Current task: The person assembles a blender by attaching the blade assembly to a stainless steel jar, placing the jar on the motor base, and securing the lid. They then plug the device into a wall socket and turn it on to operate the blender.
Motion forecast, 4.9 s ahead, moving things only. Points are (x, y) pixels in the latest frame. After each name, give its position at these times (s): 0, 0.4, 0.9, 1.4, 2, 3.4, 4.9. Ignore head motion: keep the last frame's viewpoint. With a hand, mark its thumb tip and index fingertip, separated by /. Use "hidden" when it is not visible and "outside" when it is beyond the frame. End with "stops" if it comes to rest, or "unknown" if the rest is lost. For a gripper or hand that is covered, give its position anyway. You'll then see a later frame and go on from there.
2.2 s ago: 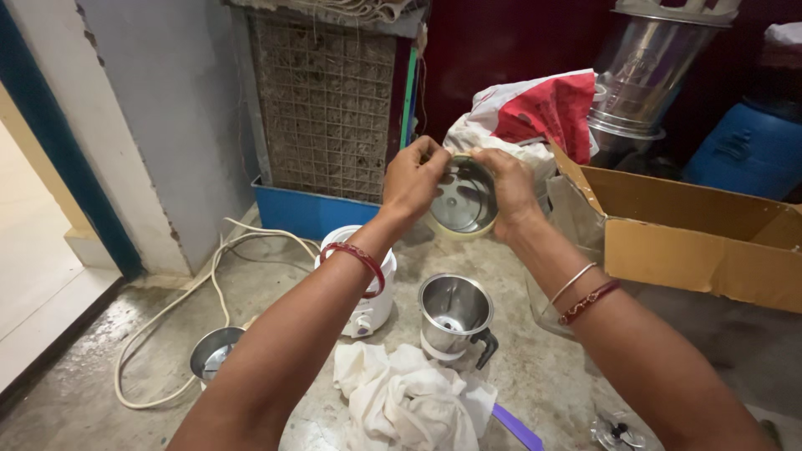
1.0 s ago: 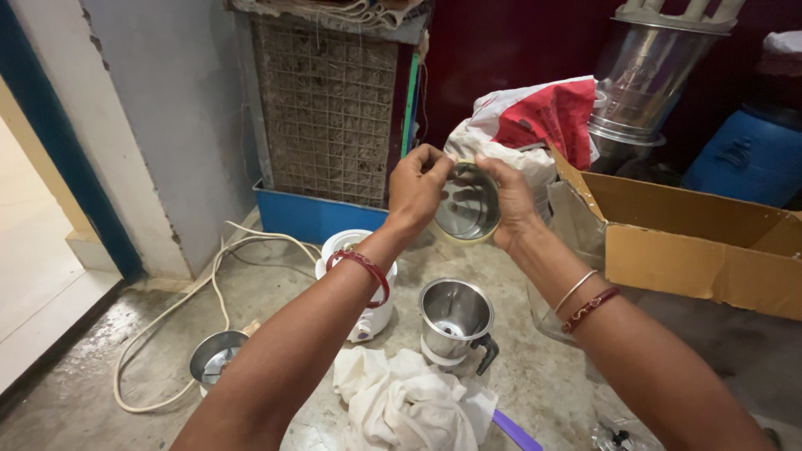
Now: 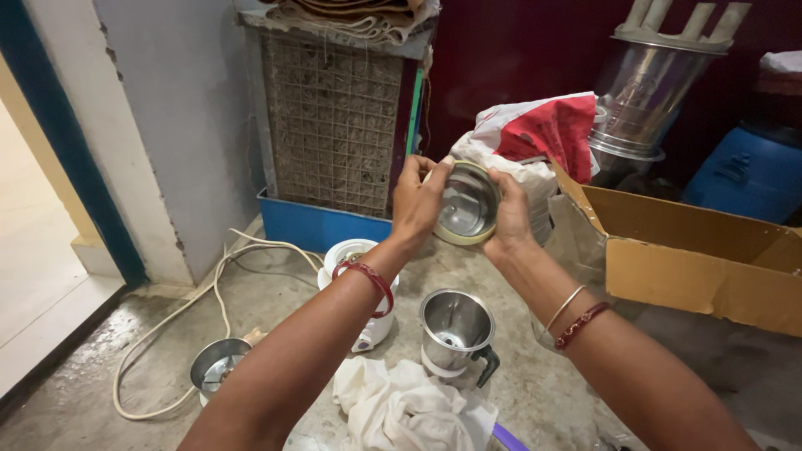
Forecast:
small dark green jar lid with gasket: (465, 204) (467, 211) (461, 225) (468, 226) (453, 210) (320, 292) (260, 345)
small steel blender jar: (221, 366) (221, 366) (221, 366) (221, 366) (221, 366) (221, 366) (254, 357)
left hand: (447, 162)/(436, 173) (442, 171)/(436, 182) (450, 185)/(450, 198) (459, 191)/(455, 191) (431, 176)/(439, 193) (204, 370)/(199, 366) (258, 336)/(251, 349)
right hand: (496, 168)/(470, 168) (492, 177)/(474, 177) (492, 189)/(467, 192) (499, 182)/(463, 189) (480, 185)/(454, 190) (321, 268)/(315, 282) (253, 370)/(262, 323)

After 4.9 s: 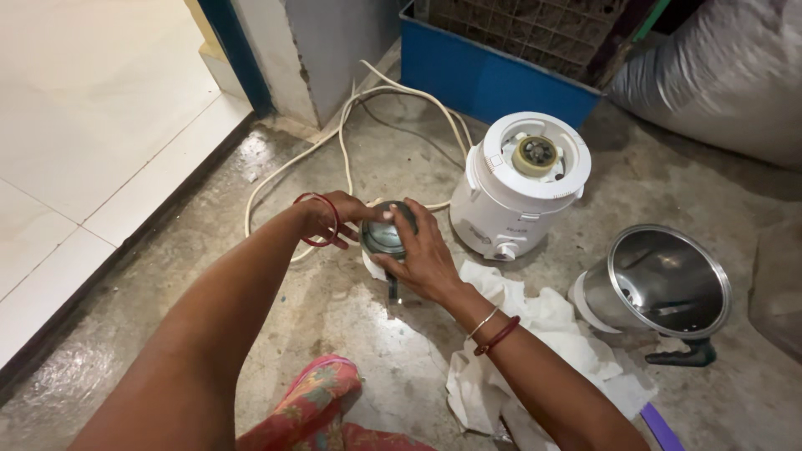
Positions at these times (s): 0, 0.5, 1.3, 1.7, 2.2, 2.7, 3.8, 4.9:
small dark green jar lid with gasket: (387, 228) (387, 228) (390, 223) (396, 223) (413, 190) (553, 129) outside outside
small steel blender jar: (383, 254) (384, 256) (386, 253) (389, 254) (421, 239) (554, 204) outside (783, 428)
left hand: (387, 218)/(375, 224) (384, 230)/(366, 227) (385, 228)/(361, 222) (393, 228)/(364, 227) (408, 156)/(405, 181) (586, 130)/(558, 77) outside (777, 369)/outside
right hand: (377, 259)/(394, 206) (380, 269)/(393, 207) (384, 246)/(421, 221) (393, 244)/(401, 269) (455, 198)/(449, 207) (623, 130)/(602, 159) outside outside

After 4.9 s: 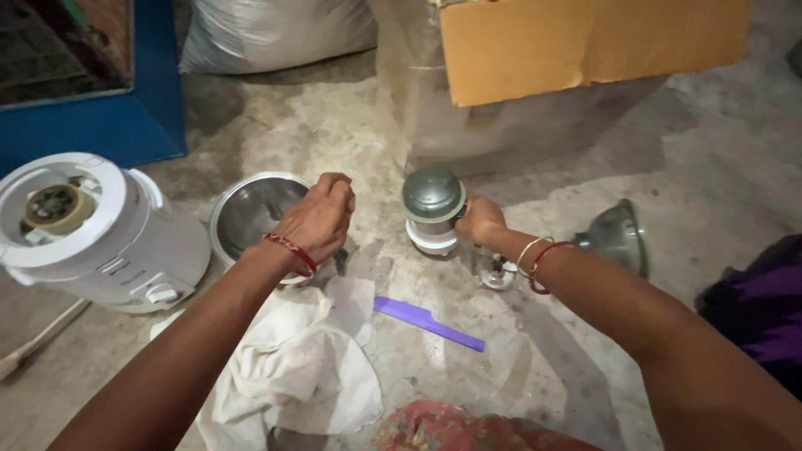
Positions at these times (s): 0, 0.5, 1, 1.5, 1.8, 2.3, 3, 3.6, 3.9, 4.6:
cream power cord with plug: (8, 366) (8, 366) (8, 366) (8, 366) (8, 366) (8, 366) (8, 366) (8, 366) outside outside
left hand: (339, 218)/(348, 202) (316, 218)/(327, 202) (247, 213)/(262, 196) (180, 275)/(181, 268) (184, 321)/(174, 305) (196, 359)/(202, 338) (58, 355)/(23, 358) (37, 363)/(16, 344) (25, 363)/(16, 344) outside
right hand: (460, 223)/(457, 201) (462, 236)/(461, 225) (458, 197)/(463, 158) (313, 208)/(298, 198) (275, 228)/(266, 222) (216, 274)/(208, 258) (159, 294)/(143, 292) (93, 301)/(64, 300) (95, 302)/(65, 300) (75, 300)/(52, 300)

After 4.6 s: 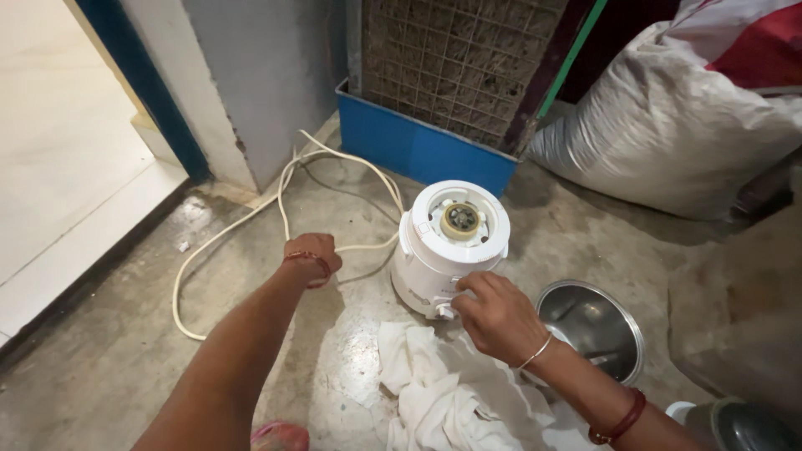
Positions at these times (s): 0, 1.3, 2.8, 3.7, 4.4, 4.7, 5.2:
cream power cord with plug: (313, 253) (265, 156) (515, 158) outside (714, 173) (776, 160) (623, 75)
left hand: (332, 257)/(328, 252) (297, 148)/(284, 168) (526, 169)/(532, 91) outside/(696, 189) (752, 238)/(703, 267) (732, 241)/(693, 275) (567, 159)/(543, 165)
right hand: (465, 314)/(459, 306) (448, 307)/(438, 300) (514, 182)/(501, 181) (775, 255)/(751, 257) (721, 281)/(705, 269) (780, 213)/(760, 202) (588, 109)/(587, 127)

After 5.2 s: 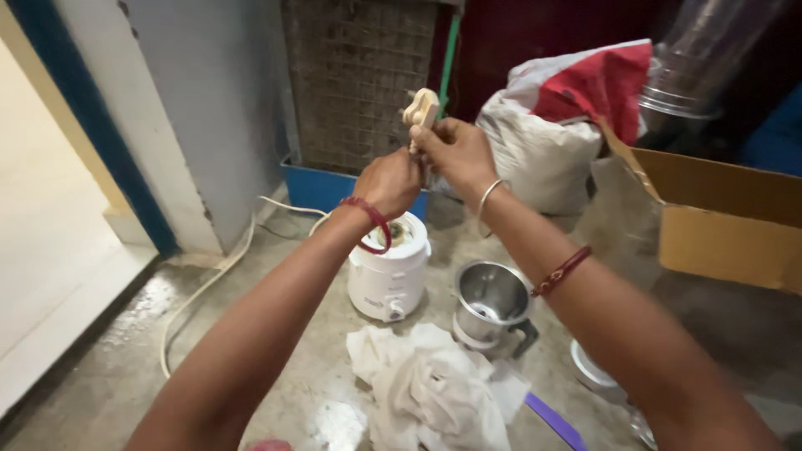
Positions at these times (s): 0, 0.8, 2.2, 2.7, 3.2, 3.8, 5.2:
cream power cord with plug: (422, 110) (360, 38) outside outside hidden hidden hidden
left hand: (416, 158)/(410, 167) (360, 112)/(361, 122) outside outside unknown
right hand: (415, 129)/(422, 140) (367, 69)/(371, 78) outside outside unknown

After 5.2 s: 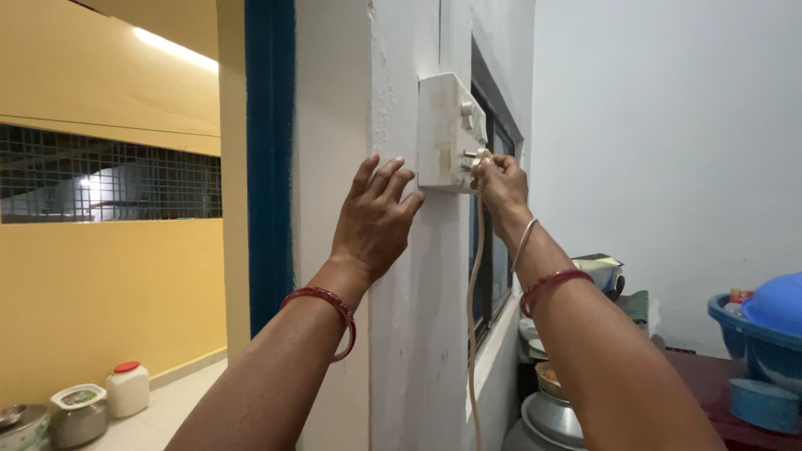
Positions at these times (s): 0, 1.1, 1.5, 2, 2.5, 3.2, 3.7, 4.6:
cream power cord with plug: (480, 164) (469, 152) (466, 154) (461, 138) stops
left hand: (403, 203)/(415, 199) (414, 228)/(396, 197) (412, 229)/(393, 202) (409, 209)/(396, 192) (387, 193)/(393, 196) (384, 189)/(389, 193) (386, 228)/(404, 207) (612, 342)/(610, 312)
right hand: (484, 159)/(480, 164) (467, 146)/(469, 153) (461, 158)/(469, 154) (456, 140)/(465, 135) (470, 149)/(477, 138) (464, 172)/(489, 126) (499, 209)/(506, 178) (696, 271)/(690, 256)

